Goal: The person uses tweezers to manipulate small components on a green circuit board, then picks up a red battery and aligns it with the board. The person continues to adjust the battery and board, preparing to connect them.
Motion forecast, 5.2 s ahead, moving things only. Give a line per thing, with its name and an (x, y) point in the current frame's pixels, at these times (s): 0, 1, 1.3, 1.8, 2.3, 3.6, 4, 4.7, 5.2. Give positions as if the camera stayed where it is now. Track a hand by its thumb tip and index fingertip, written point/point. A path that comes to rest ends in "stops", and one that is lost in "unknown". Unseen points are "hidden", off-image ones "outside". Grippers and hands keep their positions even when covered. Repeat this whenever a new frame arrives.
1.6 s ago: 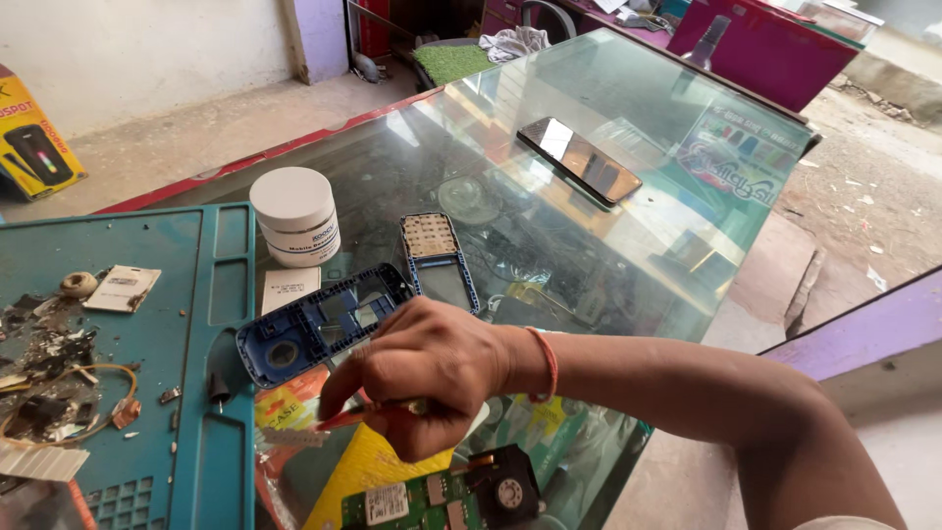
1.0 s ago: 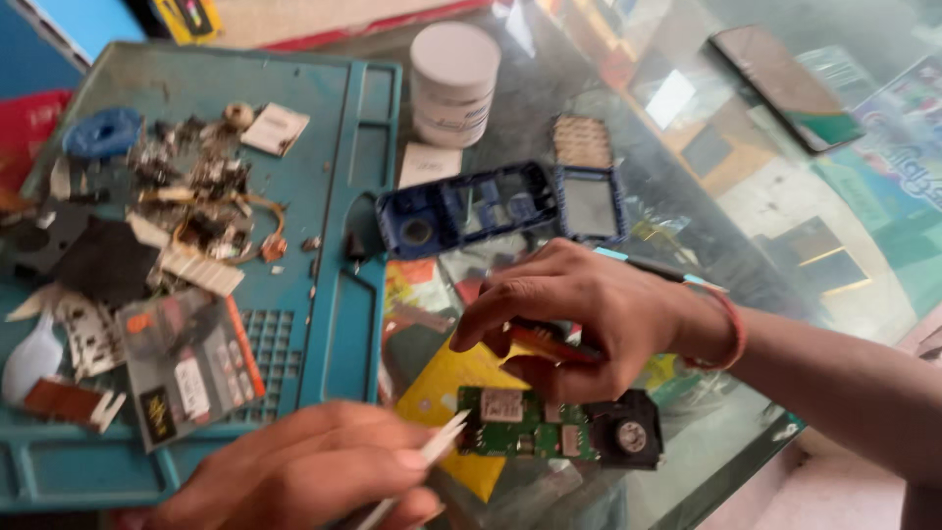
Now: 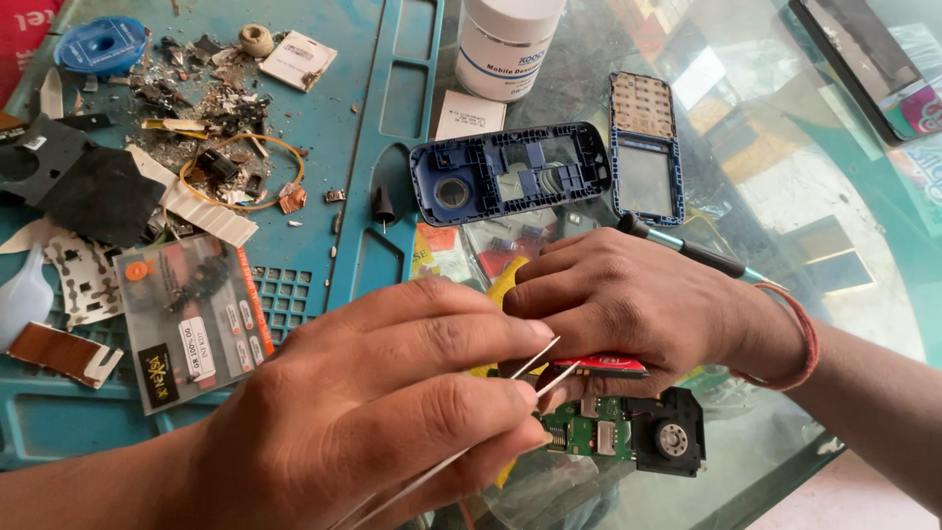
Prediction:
metal tweezers: (442, 462) (467, 467) (533, 412) (538, 414) (536, 412) (531, 407) (532, 415) (539, 404) hidden
left hand: (533, 442)/(518, 402) (536, 426)/(500, 431) (535, 457)/(516, 428) (541, 473)/(512, 443) (532, 463)/(508, 440) (528, 446)/(501, 432) (532, 458)/(508, 436) (528, 458)/(514, 427) (543, 436)/(529, 428)

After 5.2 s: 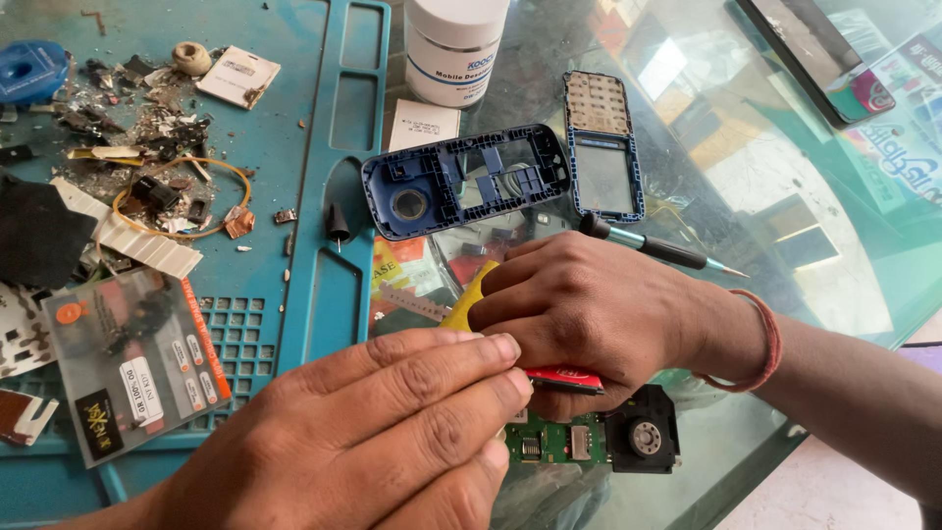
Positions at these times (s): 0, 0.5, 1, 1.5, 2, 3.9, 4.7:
red phone battery: (556, 378) (550, 384) (548, 382) (548, 384) (546, 395) (539, 391) (547, 392)
left hand: (503, 455)/(488, 449) (510, 465)/(481, 460) (481, 460)/(476, 450) (491, 465)/(483, 458) (472, 462)/(498, 433) unknown

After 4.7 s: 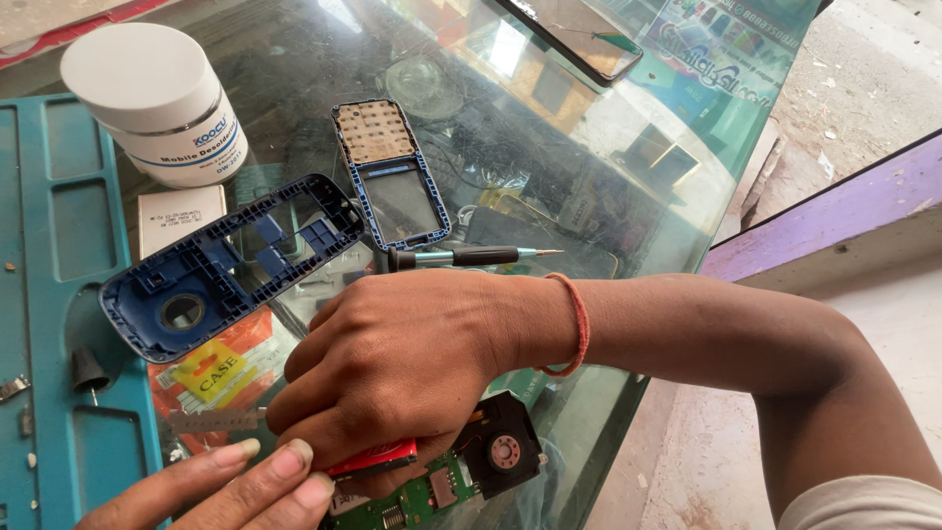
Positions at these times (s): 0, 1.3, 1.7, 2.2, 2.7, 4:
left hand: (288, 523)/(319, 494) outside/(322, 499) outside/(324, 502) outside/(319, 525) outside outside
right hand: (351, 494)/(312, 447) (322, 502)/(324, 441) (327, 499)/(339, 433) (340, 502)/(334, 433) (325, 490)/(310, 441) (330, 496)/(297, 454)

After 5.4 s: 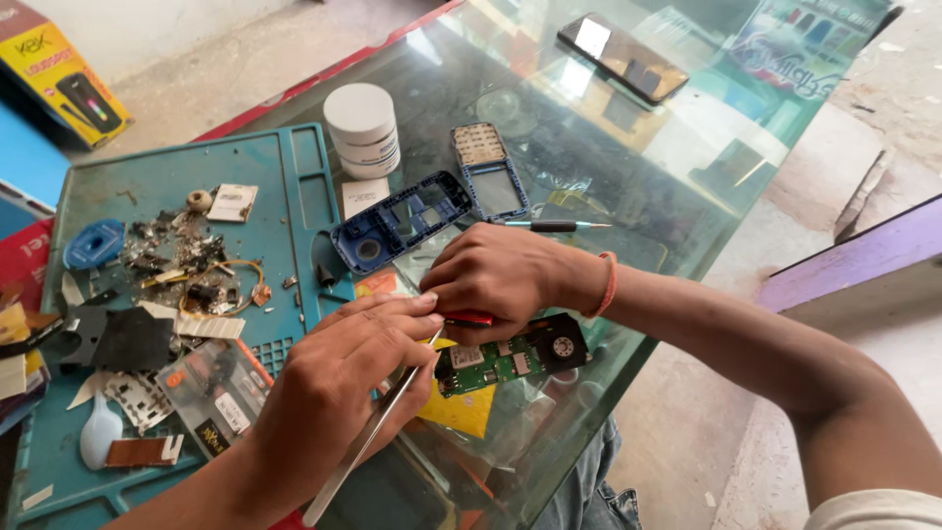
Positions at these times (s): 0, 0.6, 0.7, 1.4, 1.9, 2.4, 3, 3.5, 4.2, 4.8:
metal tweezers: (371, 428) (399, 395) (397, 387) (419, 382) (405, 377) (387, 371) (352, 398) (357, 402) (365, 407) (353, 402)
red phone battery: (465, 318) (469, 332) (469, 335) (480, 329) (474, 333) (485, 319) (475, 333) stops
left hand: (432, 366)/(421, 354) (431, 363)/(418, 353) (433, 356)/(417, 353) (443, 365)/(425, 361) (426, 361)/(427, 348) (436, 338)/(429, 315) (418, 343)/(400, 326) (422, 347)/(397, 337) stops
right hand: (452, 334)/(437, 309) (449, 344)/(453, 320) (447, 346)/(450, 321) (454, 340)/(456, 320) (459, 350)/(455, 320) (464, 334)/(451, 307) (456, 347)/(437, 321) (457, 358)/(441, 335) stops

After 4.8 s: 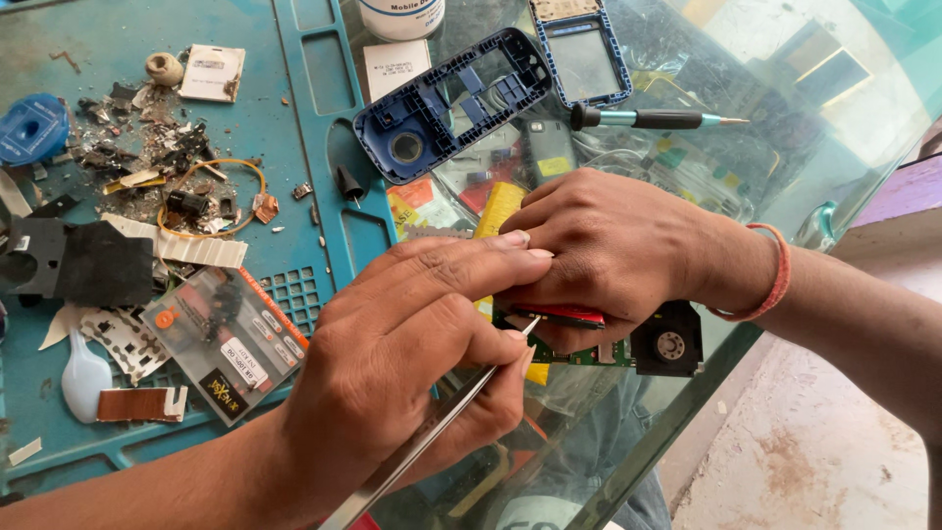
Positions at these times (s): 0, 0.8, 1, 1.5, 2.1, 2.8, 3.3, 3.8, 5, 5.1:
metal tweezers: (430, 430) (454, 414) (459, 405) (450, 409) (431, 419) (446, 417) (448, 414) (458, 417) (429, 423) (434, 423)

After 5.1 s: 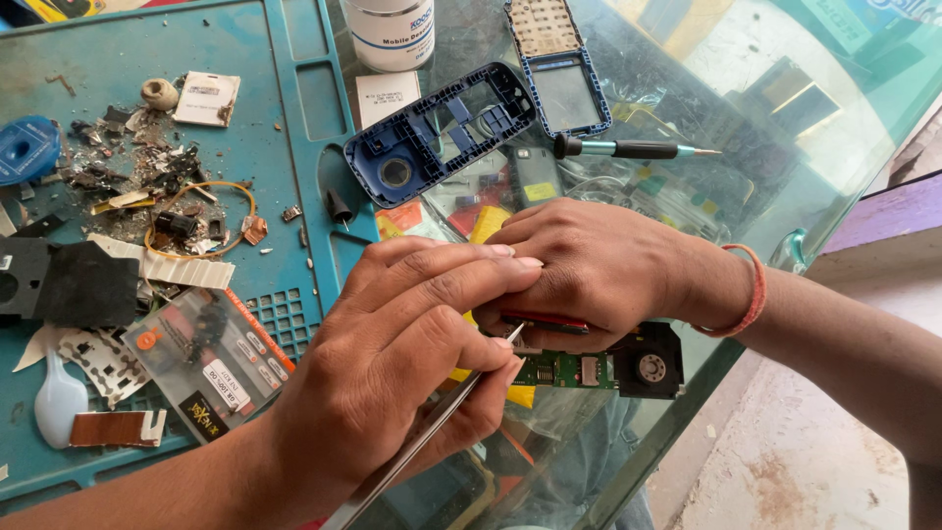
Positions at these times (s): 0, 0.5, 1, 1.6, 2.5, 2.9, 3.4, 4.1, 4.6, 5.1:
metal tweezers: (427, 430) (432, 430) (440, 434) (447, 437) (391, 431) (413, 468) (336, 450) (368, 463) (403, 443) (461, 521)
red phone battery: (545, 319) (546, 320) (543, 326) (539, 329) (537, 295) (511, 285) (503, 274) (491, 270) (507, 249) (515, 247)
left hand: (508, 360)/(485, 356) (509, 362)/(488, 357) (527, 369)/(501, 358) (520, 368)/(502, 358) (512, 352)/(476, 258) (505, 351)/(487, 264) (473, 352)/(457, 262) (512, 342)/(483, 320) (518, 365)/(492, 320) (479, 490)/(477, 483)
right hand: (515, 342)/(500, 324) (516, 346)/(499, 325) (516, 350)/(496, 325) (516, 354)/(500, 327) (506, 337)/(484, 295) (501, 312)/(533, 275) (550, 386)/(499, 257) (627, 472)/(618, 307) (628, 422)/(576, 338) (629, 375)/(580, 312)

